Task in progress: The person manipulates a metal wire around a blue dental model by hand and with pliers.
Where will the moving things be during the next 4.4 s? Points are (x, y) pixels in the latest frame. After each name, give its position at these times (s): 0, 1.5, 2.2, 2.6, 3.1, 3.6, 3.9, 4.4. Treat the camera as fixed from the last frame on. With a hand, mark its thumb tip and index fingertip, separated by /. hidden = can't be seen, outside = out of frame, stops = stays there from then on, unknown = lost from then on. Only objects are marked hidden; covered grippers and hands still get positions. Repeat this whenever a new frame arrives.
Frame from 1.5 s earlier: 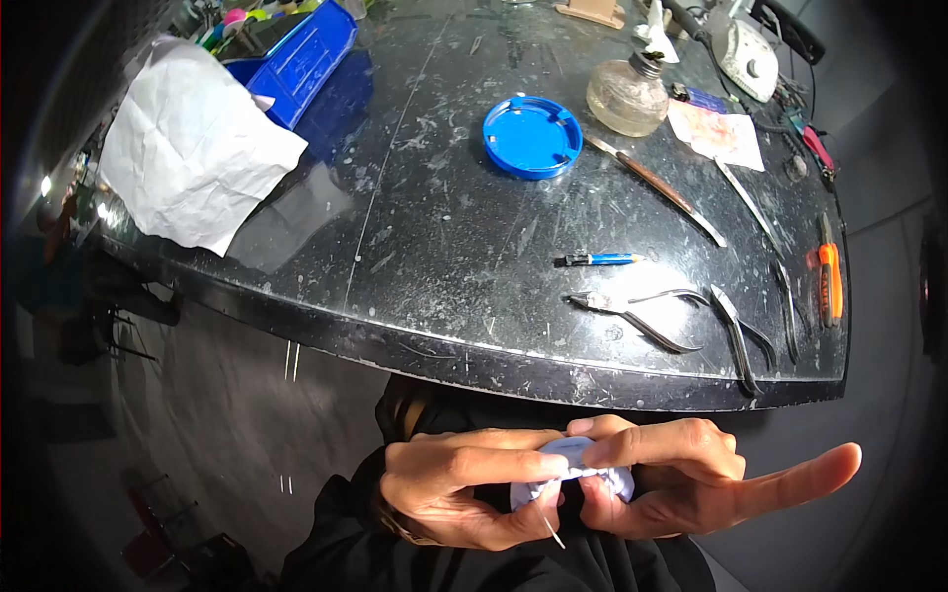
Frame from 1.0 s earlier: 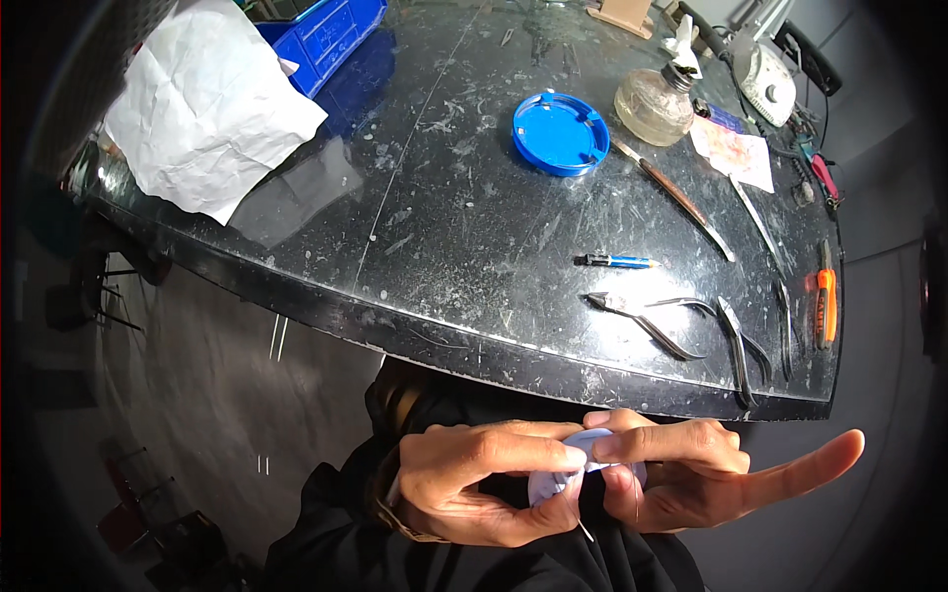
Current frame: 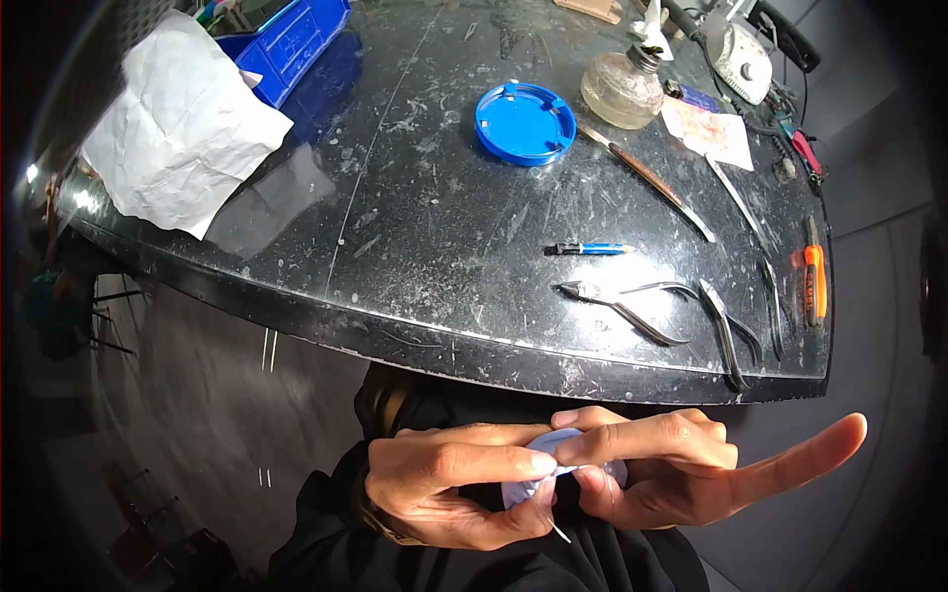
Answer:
pale blue dental model: (560, 459) (571, 465) (497, 338) (448, 246) (444, 259) stops
thin bent metal wire: (558, 525) (570, 478) (516, 424) (524, 419) (566, 440) (556, 455) (538, 476) (525, 429)
left hand: (551, 493)/(548, 451) (522, 494)/(558, 450) (484, 359)/(460, 315) (429, 267)/(410, 235) (534, 442)/(536, 416) (523, 455)/(528, 432) (519, 469)/(529, 447) (467, 387)/(463, 334)
right hand: (572, 463)/(630, 394) (552, 479)/(605, 426) (577, 445)/(577, 428) (567, 438)/(583, 437) (551, 435)/(614, 417) (531, 427)/(558, 406) (524, 447)/(551, 429) (557, 438)/(582, 431)

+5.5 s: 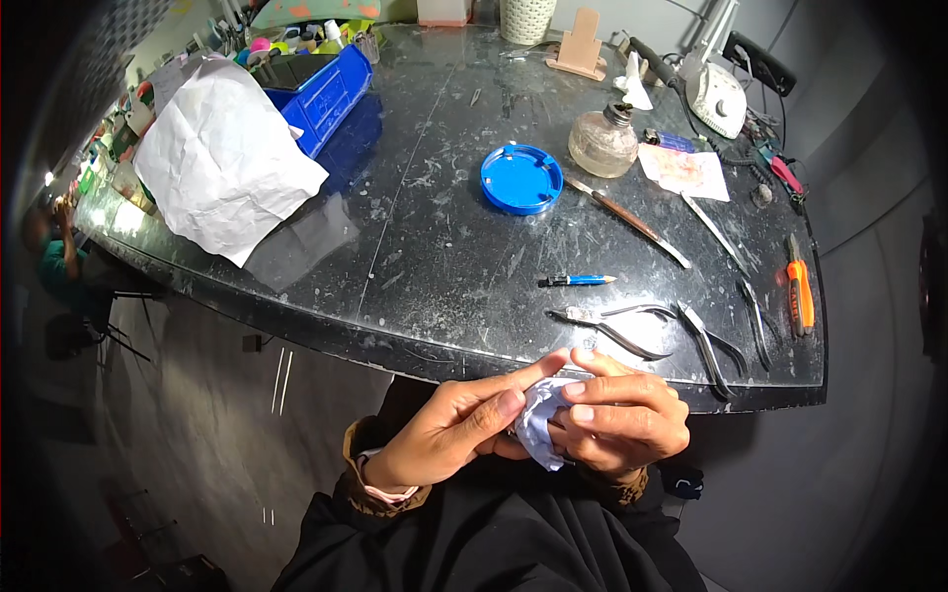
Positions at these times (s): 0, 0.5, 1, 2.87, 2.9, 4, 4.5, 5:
pale blue dental model: (545, 416) (547, 411) (549, 411) (575, 427) (576, 427) (563, 362) stops
thin bent metal wire: (560, 410) (562, 409) (565, 415) (576, 442) (576, 442) (577, 370) (576, 379) (574, 381)
left hand: (512, 396)/(547, 363) (513, 402)/(559, 375) (528, 429)/(565, 389) (548, 448)/(593, 398) (548, 448)/(593, 399) (523, 384)/(564, 330) (519, 385)/(563, 337) (526, 391)/(571, 346)
right hand: (556, 412)/(575, 403) (572, 418)/(571, 403) (577, 432)/(574, 411) (543, 459)/(595, 408) (545, 458)/(598, 407) (575, 398)/(600, 369) (572, 408)/(592, 384) (570, 410)/(594, 384)

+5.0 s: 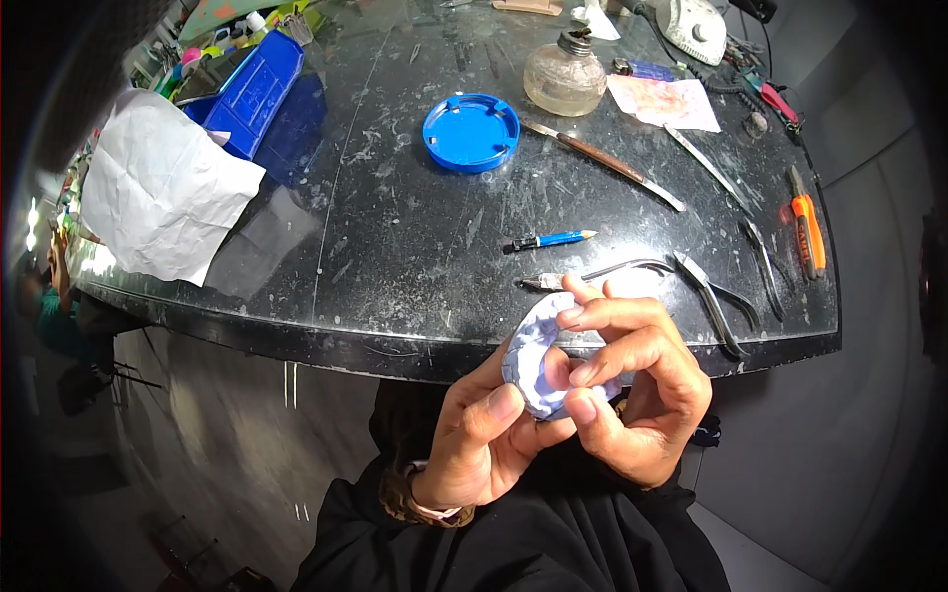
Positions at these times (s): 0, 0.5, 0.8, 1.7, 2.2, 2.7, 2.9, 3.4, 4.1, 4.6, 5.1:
pale blue dental model: (536, 361) (583, 438) (586, 438) (586, 452) (574, 482) (557, 435) (556, 421) (559, 420) (559, 409) stops
thin bent metal wire: (554, 369) (611, 468) (612, 471) (619, 475) (600, 513) (605, 438) (594, 426) (576, 432) (564, 422) stops
left hand: (495, 389)/(551, 321) (555, 471)/(610, 384) (562, 468)/(612, 404) (558, 479)/(617, 404) (531, 481)/(586, 479) (561, 494)/(557, 370) (556, 450)/(533, 387) (552, 432)/(534, 399) (539, 430)/(512, 400) (531, 428)/(508, 398) (537, 428)/(532, 392)
right hand: (552, 405)/(576, 374) (569, 489)/(694, 370) (572, 484)/(675, 377) (576, 506)/(718, 390) (580, 484)/(682, 432) (604, 439)/(664, 379) (588, 416)/(681, 346) (569, 419)/(753, 322) (560, 422)/(732, 346) (558, 419)/(758, 340) (558, 419)/(749, 340)

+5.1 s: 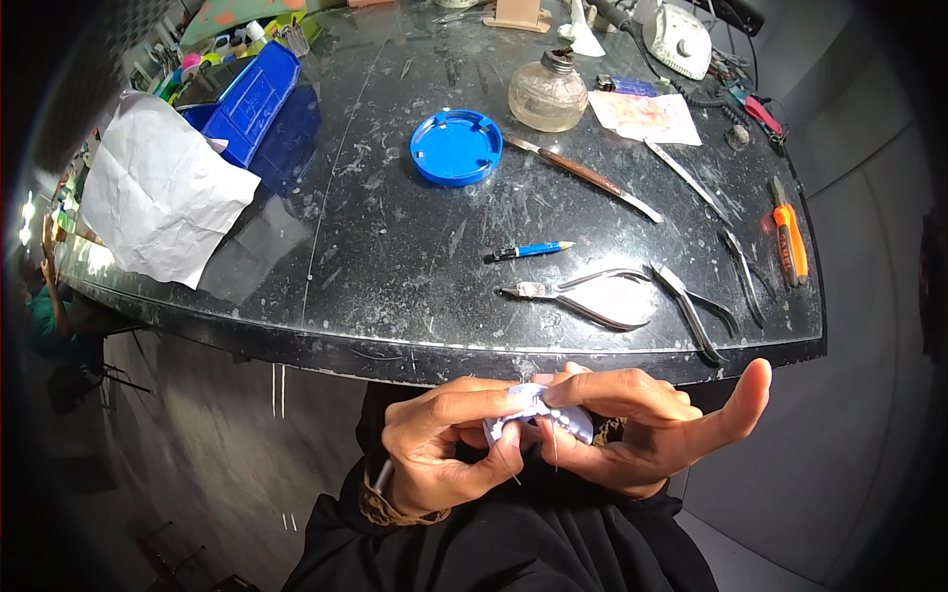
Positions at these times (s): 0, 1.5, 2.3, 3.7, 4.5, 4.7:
pale blue dental model: (535, 408) (533, 408) (529, 413) (534, 417) (551, 382) (557, 345)
thin bent metal wire: (536, 420) (539, 419) (536, 414) (537, 427) (548, 387) (556, 360)
left hand: (514, 430)/(508, 394) (517, 427)/(500, 387) (487, 437)/(514, 351) (505, 423)/(561, 404) (522, 381)/(567, 332) (514, 346)/(543, 286)
right hand: (533, 420)/(714, 342) (535, 414)/(733, 316) (546, 416)/(705, 275) (541, 410)/(720, 281) (610, 358)/(729, 253) (605, 361)/(637, 308)

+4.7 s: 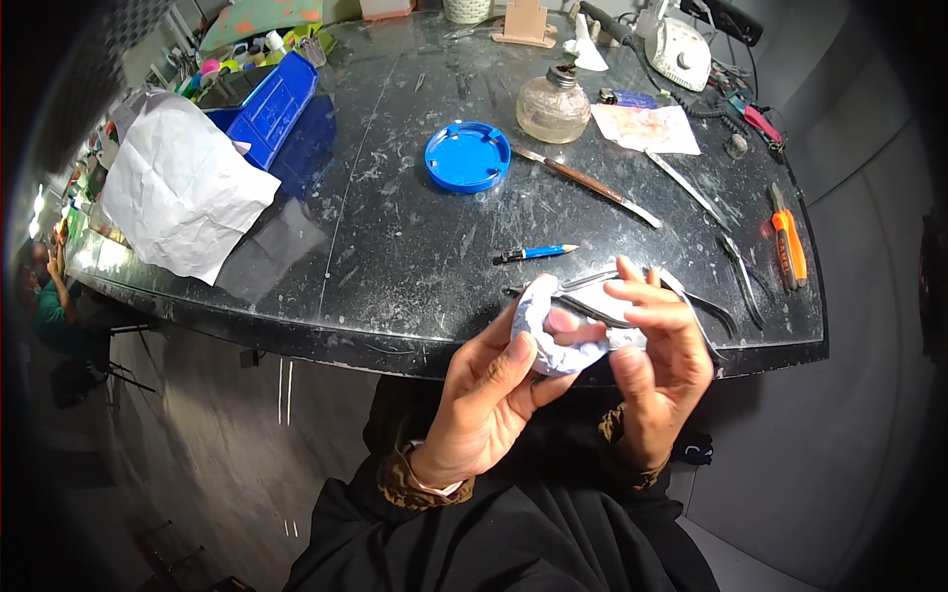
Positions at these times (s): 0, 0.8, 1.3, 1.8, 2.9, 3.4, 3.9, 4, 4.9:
pale blue dental model: (560, 337) (568, 330) (564, 318) (542, 316) (521, 306) (522, 309) (530, 318) stops
thin bent metal wire: (560, 352) (570, 327) hidden hidden hidden hidden (546, 317) (546, 317) (544, 327)
left hand: (520, 336)/(547, 284) (531, 329)/(558, 285) (514, 325)/(509, 262) (507, 323)/(493, 260) stops
right hand: (605, 351)/(634, 302) (575, 341)/(578, 325) (583, 331)/(595, 298) (544, 346)/(559, 304) (554, 337)/(556, 302) (557, 336)/(556, 303) (561, 340)/(571, 294) (561, 341)/(570, 293) (554, 348)/(559, 313)

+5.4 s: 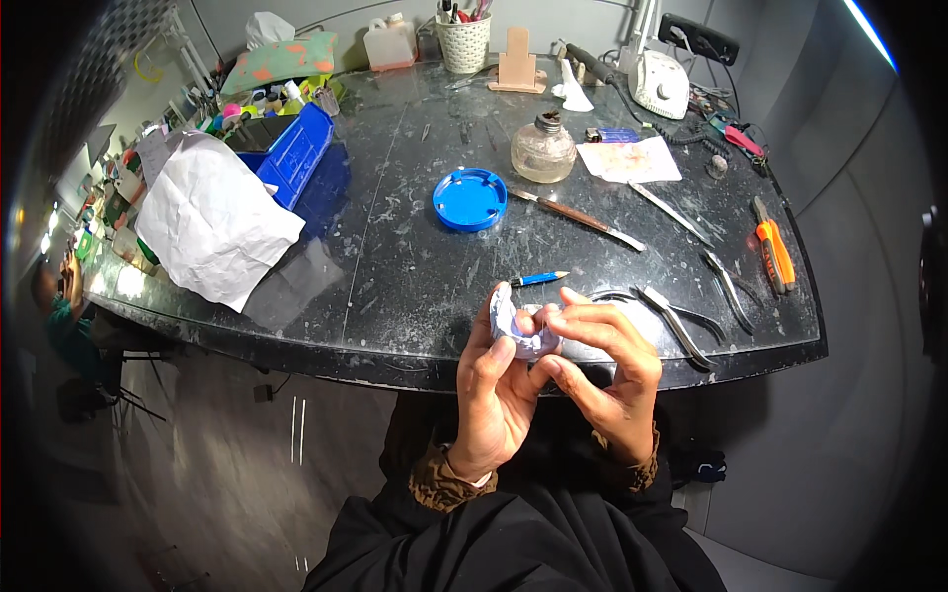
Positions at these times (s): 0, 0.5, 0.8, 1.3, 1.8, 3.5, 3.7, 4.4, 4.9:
pale blue dental model: (521, 332) (519, 334) (528, 336) (507, 328) (464, 301) stops
thin bent metal wire: (536, 340) (535, 343) (538, 351) (527, 315) (513, 325) (547, 450) (553, 449) (542, 394) (600, 421)
steel pliers with pointed jaws: (674, 321) (674, 321) (674, 321) (674, 321) (674, 321) (579, 450) (585, 446) (652, 327) (652, 327)
slim steel pliers: (729, 287) (729, 287) (729, 287) (729, 287) (729, 287) (729, 287) (729, 287) (728, 280) (633, 419)
left hand: (500, 340)/(502, 289) (501, 344)/(505, 292) (496, 344)/(509, 292) (484, 339)/(484, 288) (454, 311)/(431, 270) (529, 463)/(528, 450) (533, 460)/(532, 447) (527, 402)/(516, 381) (570, 437)/(567, 414)
right hand: (544, 363)/(552, 324) (539, 369)/(545, 328) (569, 343)/(575, 309) (535, 325)/(531, 320) (534, 325)/(527, 328) (569, 466)/(583, 432) (573, 464)/(588, 434) (729, 299)/(740, 292) (608, 448)/(631, 415)

